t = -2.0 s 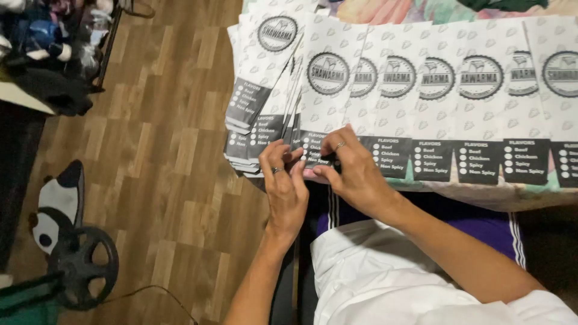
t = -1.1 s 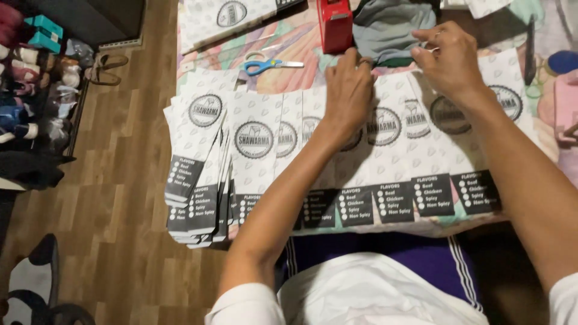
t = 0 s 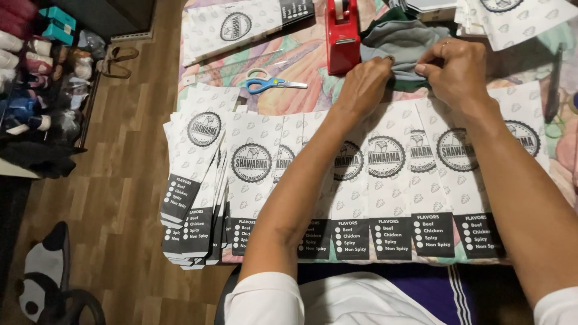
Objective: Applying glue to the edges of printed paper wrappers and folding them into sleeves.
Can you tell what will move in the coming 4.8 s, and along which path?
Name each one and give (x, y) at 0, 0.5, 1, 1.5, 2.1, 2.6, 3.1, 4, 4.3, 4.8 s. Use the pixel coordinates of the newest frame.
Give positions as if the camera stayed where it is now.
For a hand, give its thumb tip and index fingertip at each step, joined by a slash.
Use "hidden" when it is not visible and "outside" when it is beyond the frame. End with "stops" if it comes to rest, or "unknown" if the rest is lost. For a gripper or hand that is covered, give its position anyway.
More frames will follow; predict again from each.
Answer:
bunch of shawarma wrappers: (384, 181) (384, 181) (384, 181) (384, 181) (384, 177) (383, 165) (389, 168) (375, 174) (357, 173) (359, 174)
left hand: (388, 69)/(385, 78) (375, 66)/(373, 75) (382, 76)/(368, 80) (299, 132)/(288, 145) (261, 219)/(250, 207) (277, 202)/(244, 187) (314, 197)/(286, 196) (344, 191)/(308, 189) (352, 206)/(306, 183) (333, 201)/(317, 181)
right hand: (414, 66)/(417, 62) (409, 71)/(416, 66) (412, 71)/(428, 71) (482, 131)/(483, 131) (518, 209)/(547, 197) (500, 188)/(541, 172) (451, 205)/(502, 170) (407, 202)/(447, 163) (366, 204)/(404, 156) (361, 210)/(349, 139)

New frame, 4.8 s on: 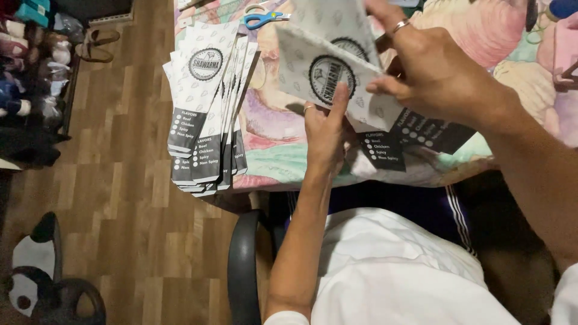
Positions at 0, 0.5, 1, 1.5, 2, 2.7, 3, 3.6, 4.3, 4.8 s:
bunch of shawarma wrappers: (361, 86) (325, 81) (344, 90) (375, 109) (383, 105) (381, 108) (370, 108) (366, 114) (367, 116) (369, 118)
left hand: (343, 84)/(321, 98) (303, 87)/(328, 66) (335, 91)/(324, 80) (291, 114)/(279, 93) (334, 120)/(294, 94) (333, 120)/(297, 91) (333, 124)/(296, 93) (328, 120)/(298, 92) (324, 117)/(298, 92) (339, 121)/(307, 95)
right hand: (370, 91)/(358, 6) (381, 85)/(376, 61) (390, 132)/(448, 77) (443, 111)/(459, 90) (481, 94)/(490, 93) (488, 100)/(506, 75) (500, 101)/(471, 72) (456, 94)/(459, 84) (467, 107)/(467, 99) (444, 130)/(464, 71)

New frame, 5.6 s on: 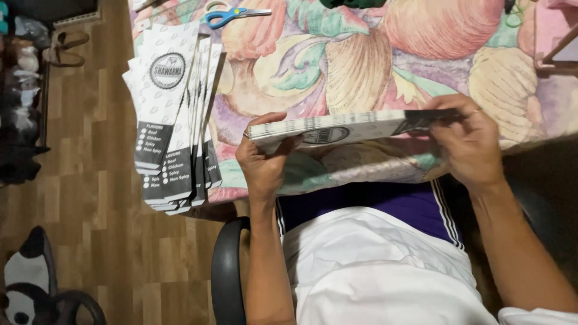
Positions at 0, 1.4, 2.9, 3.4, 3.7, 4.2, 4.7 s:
bunch of shawarma wrappers: (350, 129) (419, 226) (336, 189) (349, 154) hidden hidden hidden
printed shawarma wrapper: (162, 97) (162, 97) (162, 97) (162, 97) (162, 97) (164, 91) (174, 100)
left hand: (302, 136)/(283, 117) (396, 219)/(393, 222) (332, 173)/(326, 170) (309, 156)/(300, 157) (194, 150)/(199, 131) (190, 137)/(148, 120) (175, 155)/(163, 134)
right hand: (430, 123)/(436, 111) (440, 235)/(420, 194) (369, 194)/(346, 138) (412, 118)/(400, 91) unknown

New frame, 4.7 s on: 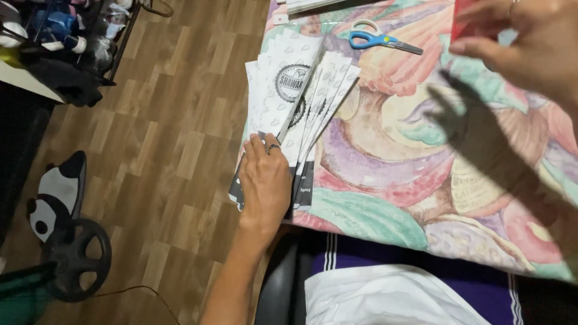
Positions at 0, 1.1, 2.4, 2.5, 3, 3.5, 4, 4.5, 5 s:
printed shawarma wrapper: (284, 107) (432, 158) (526, 177) (524, 177) (526, 176) (516, 171) (528, 176) outside outside
printed shawarma wrapper: hidden (409, 122) (443, 163) (443, 163) (443, 163) (443, 163) (443, 163) (455, 163) (497, 167)
left hand: (269, 162)/(266, 139) (412, 180)/(397, 161) (506, 268)/(509, 263) (503, 270)/(503, 262) (501, 261)/(495, 257) (487, 250)/(491, 253) (456, 245)/(485, 231) (468, 237)/(477, 216) (519, 243)/(520, 222)
right hand: (454, 41)/(457, 26) (446, 202)/(461, 185) (530, 266)/(538, 259) (516, 277)/(528, 268) (530, 266)/(526, 266) (517, 258)/(523, 258) (505, 257)/(510, 241) (571, 270)/(573, 252) outside

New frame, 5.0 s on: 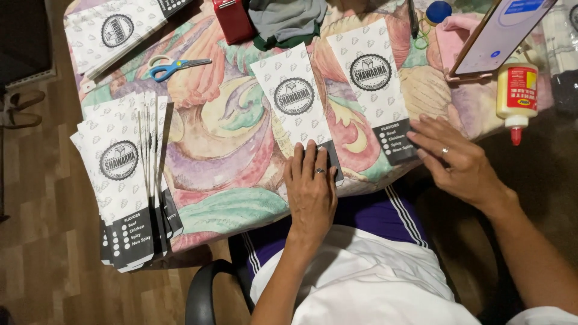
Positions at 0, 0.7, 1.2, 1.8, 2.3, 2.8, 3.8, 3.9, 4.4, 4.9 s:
printed shawarma wrapper: (377, 92) (404, 82) (405, 80) (405, 80) (405, 80) (405, 80) (414, 79) (414, 80) (414, 78) (410, 82)
printed shawarma wrapper: (301, 117) (301, 118) (300, 119) (299, 119) (299, 119) (300, 118) (377, 90) stops
left hand: (332, 165)/(323, 150) (332, 169)/(319, 152) (318, 193)/(318, 186) (327, 191)/(323, 185) (322, 180)/(318, 181) (318, 185)/(319, 172) (397, 155)/(398, 133) (396, 155)/(398, 133) (394, 155)/(398, 130) (126, 192)/(105, 180)
right hand: (419, 151)/(409, 136) (428, 151)/(421, 133) (394, 162)/(397, 159) (334, 183)/(332, 182) (331, 178)/(334, 177) (342, 171)/(338, 170) (433, 140)/(430, 128) (434, 140)/(430, 128) (434, 139)/(432, 128) (429, 141)/(431, 129)

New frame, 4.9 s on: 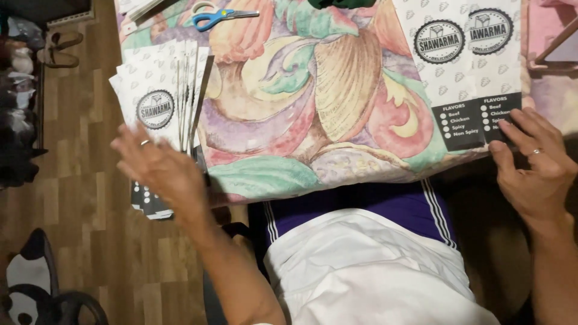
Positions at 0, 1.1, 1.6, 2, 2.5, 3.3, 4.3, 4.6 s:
printed shawarma wrapper: (156, 131) (339, 94) (361, 88) (362, 86) (363, 88) (411, 73) stops
printed shawarma wrapper: hidden (304, 105) (312, 104) (312, 104) (312, 104) (312, 104) (311, 101) (351, 83)
left hand: (165, 142)/(146, 126) (312, 153)/(312, 134) (368, 175)/(368, 164) (368, 172)/(369, 166) (360, 162)/(368, 158) (402, 161)/(421, 139) (310, 179)/(314, 135) (349, 151)/(354, 117)
right hand: (498, 135)/(505, 121) (351, 180)/(345, 160) (382, 178)/(383, 165) (383, 174)/(383, 165) (383, 162)/(387, 163) (466, 145)/(466, 130) (423, 153)/(420, 143) (422, 153)/(417, 143)

